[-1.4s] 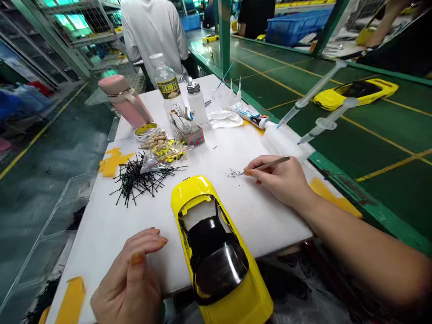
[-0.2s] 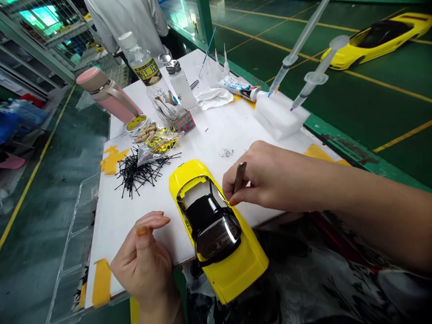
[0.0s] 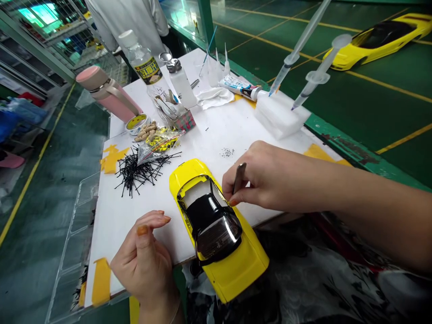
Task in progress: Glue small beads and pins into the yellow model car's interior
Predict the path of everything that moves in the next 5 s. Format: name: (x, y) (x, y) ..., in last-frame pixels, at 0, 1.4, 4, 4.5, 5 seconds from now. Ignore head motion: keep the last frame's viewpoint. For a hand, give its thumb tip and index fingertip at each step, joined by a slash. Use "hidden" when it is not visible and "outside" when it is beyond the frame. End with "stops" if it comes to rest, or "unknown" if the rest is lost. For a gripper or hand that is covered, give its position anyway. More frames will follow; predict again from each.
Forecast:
metal tweezers: (239, 179) (254, 220) hidden hidden (287, 181)
yellow model car body: (379, 40) (379, 40) (392, 71) outside (327, 217)
right hand: (232, 199)/(229, 204) (257, 211)/(232, 198) (384, 85)/(392, 80) (402, 88)/outside (258, 196)/(290, 199)

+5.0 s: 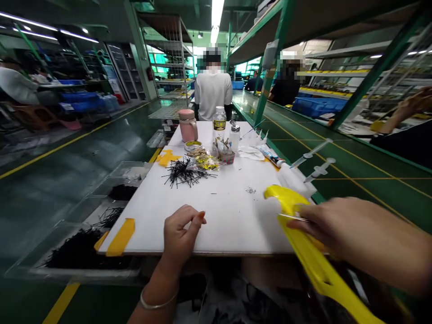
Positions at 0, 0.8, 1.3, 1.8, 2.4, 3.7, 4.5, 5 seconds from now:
metal tweezers: (294, 218) (321, 189) (335, 168) (339, 186) (344, 213) hidden (296, 220) (301, 223)
yellow model car body: (317, 252) (241, 222) (241, 222) (242, 222) stops
glue syringe with purple needle: (319, 171) (319, 171) (318, 165) (368, 168) (347, 194) hidden (281, 231) (286, 234)
thin black plastic pin: hidden hidden (189, 184) hidden hidden (226, 178) (222, 175) (222, 174)
left hand: (203, 211)/(204, 227) (183, 182)/(183, 184) (190, 182)/(188, 182) (238, 233)/(249, 217) (235, 232)/(250, 211) (226, 186)/(232, 184) (221, 182)/(227, 179) (221, 182)/(227, 179)
right hand: (273, 221)/(294, 233) (305, 189)/(298, 197) (305, 170)/(316, 161) (336, 160)/(334, 164) (324, 196)/(325, 191) unknown

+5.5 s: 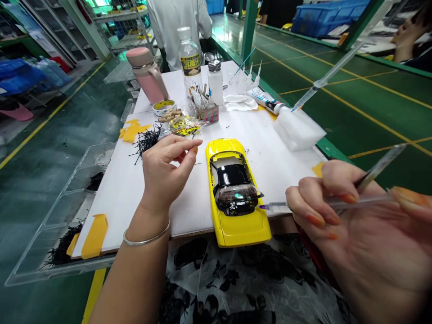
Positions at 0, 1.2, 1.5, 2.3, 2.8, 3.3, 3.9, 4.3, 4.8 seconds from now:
metal tweezers: (371, 175) (367, 158) (350, 160) (410, 152) (372, 87) (334, 145) (284, 220) (273, 219) (264, 222)
glue syringe with purple needle: (332, 203) (334, 171) (324, 172) (354, 174) (357, 92) (352, 99) stops
left hand: (196, 148)/(204, 142) (195, 150)/(203, 141) (194, 150)/(201, 142) (195, 150)/(201, 143) (190, 147)/(194, 140) (218, 207)/(235, 206) (202, 214)/(204, 204) (206, 202)/(201, 182) (218, 206)/(208, 175)
right hand: (431, 210)/(356, 207) (421, 146)/(362, 171) (388, 151)/(343, 174) (425, 161)/(354, 181) (400, 45)/(357, 88) unknown

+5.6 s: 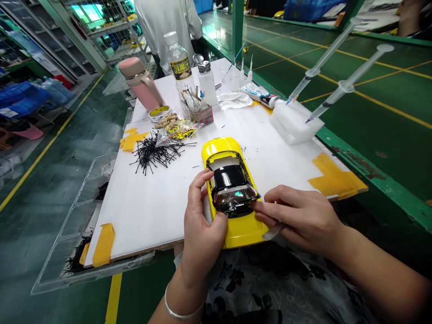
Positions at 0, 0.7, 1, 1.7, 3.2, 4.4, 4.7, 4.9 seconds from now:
metal tweezers: (274, 230) (330, 173) (338, 175) (288, 125) (282, 130) stops
left hand: (221, 213)/(213, 174) (215, 194)/(207, 170) (226, 205)/(210, 175) (217, 210)/(218, 201) (214, 213)/(224, 213) (222, 215)/(228, 215) (219, 215)/(228, 215) (218, 215)/(227, 215)
right hand: (262, 213)/(254, 207) (319, 160)/(292, 171) (303, 180)/(297, 185) (265, 135)/(265, 141) (263, 140)/(263, 146) (263, 141)/(262, 146) stops

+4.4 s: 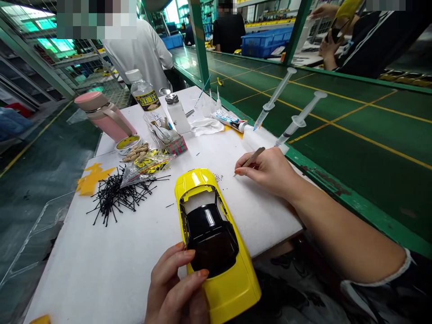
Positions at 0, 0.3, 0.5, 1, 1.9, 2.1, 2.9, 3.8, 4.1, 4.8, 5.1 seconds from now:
metal tweezers: (251, 159) (250, 163) (252, 162) (250, 161) (250, 165) (250, 166) (250, 165) (254, 169) (251, 195) (248, 204) (248, 205)
left hand: (200, 275)/(206, 275) (197, 275)/(207, 275) (195, 276)/(205, 276) (195, 275)/(206, 276) (193, 277)/(206, 276) (192, 278)/(206, 277) (193, 279)/(207, 276) stops
right hand: (237, 170)/(237, 175) (234, 174)/(235, 178) (236, 173)/(237, 178) (236, 172)/(236, 177) (235, 176)/(232, 178) (235, 176)/(232, 178) (234, 175)/(232, 177) (234, 181)/(232, 186) (234, 209)/(232, 218) (233, 215)/(230, 223) (232, 216)/(229, 220)

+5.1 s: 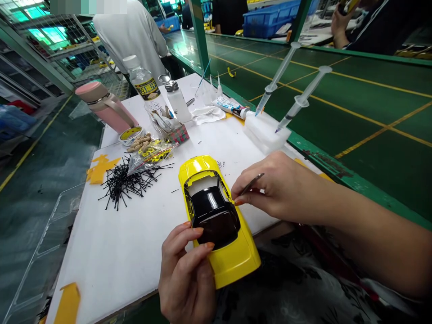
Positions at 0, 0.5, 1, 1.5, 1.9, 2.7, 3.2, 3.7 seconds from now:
metal tweezers: (249, 186) (278, 165) (255, 216) (245, 226) (250, 221) (252, 220) (257, 217) (280, 220)
right hand: (234, 197)/(232, 201) (253, 182)/(249, 189) (259, 214)/(237, 198) (253, 220)/(235, 201) (256, 217)/(238, 199) (254, 218)/(234, 201) (254, 216)/(235, 198) (259, 214)/(240, 212)

